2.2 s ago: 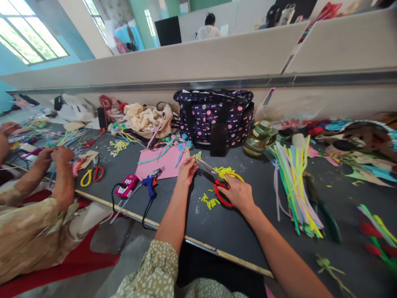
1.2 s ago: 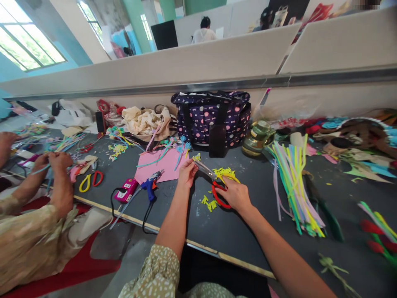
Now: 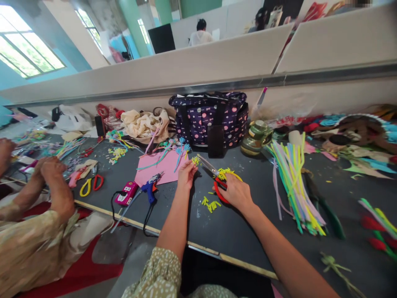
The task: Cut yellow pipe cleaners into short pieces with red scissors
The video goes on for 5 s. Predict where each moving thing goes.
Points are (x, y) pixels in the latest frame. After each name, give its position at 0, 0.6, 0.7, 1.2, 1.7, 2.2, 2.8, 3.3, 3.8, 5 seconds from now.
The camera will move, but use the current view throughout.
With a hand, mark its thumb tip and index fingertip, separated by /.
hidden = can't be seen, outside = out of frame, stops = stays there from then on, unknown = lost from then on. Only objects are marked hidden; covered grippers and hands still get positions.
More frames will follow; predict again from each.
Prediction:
red and yellow handled scissors: (217, 177) (219, 176) (220, 175) (229, 170) (230, 171) (232, 171) (222, 174) (219, 182) stops
short yellow pipe cleaner piece: (195, 161) (197, 161) (195, 162) (204, 169) (210, 173) hidden hidden hidden hidden hidden
short yellow pipe cleaner piece: hidden hidden hidden hidden hidden (212, 193) (196, 163) (194, 161) stops
left hand: (194, 163)/(192, 161) (199, 170)/(197, 160) (197, 168)/(194, 159) (204, 170)/(204, 166) (209, 172)/(211, 171) (212, 196)/(212, 192) (198, 165)/(197, 165) (193, 163)/(192, 162) stops
right hand: (216, 186)/(224, 179) (223, 184)/(228, 178) (223, 184)/(229, 179) (228, 178)/(232, 177) (228, 178)/(232, 175) (228, 178)/(231, 175) (222, 184)/(228, 182) (220, 189)/(224, 184) (218, 190)/(225, 188) (217, 189)/(222, 186)

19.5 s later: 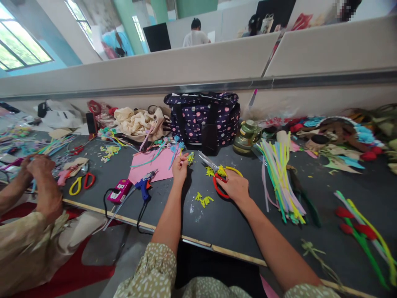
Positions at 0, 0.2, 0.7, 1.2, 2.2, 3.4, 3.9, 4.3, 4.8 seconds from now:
red and yellow handled scissors: (218, 172) (218, 173) (224, 167) (224, 165) (223, 166) (213, 177) stops
short yellow pipe cleaner piece: (187, 157) (194, 158) (192, 162) (209, 170) hidden hidden hidden hidden hidden
short yellow pipe cleaner piece: hidden hidden hidden hidden (211, 197) (188, 158) stops
left hand: (188, 160)/(187, 161) (194, 164)/(196, 164) (193, 165)/(194, 165) (207, 171)/(210, 170) (212, 199)/(213, 198) (189, 161)/(188, 160) stops
right hand: (217, 178)/(223, 175) (217, 179)/(223, 175) (223, 173)/(228, 173) (223, 173)/(228, 173) (222, 173)/(228, 175) (213, 183)/(218, 177) (212, 184)/(217, 178) (211, 184)/(217, 182) (211, 185)/(217, 182)

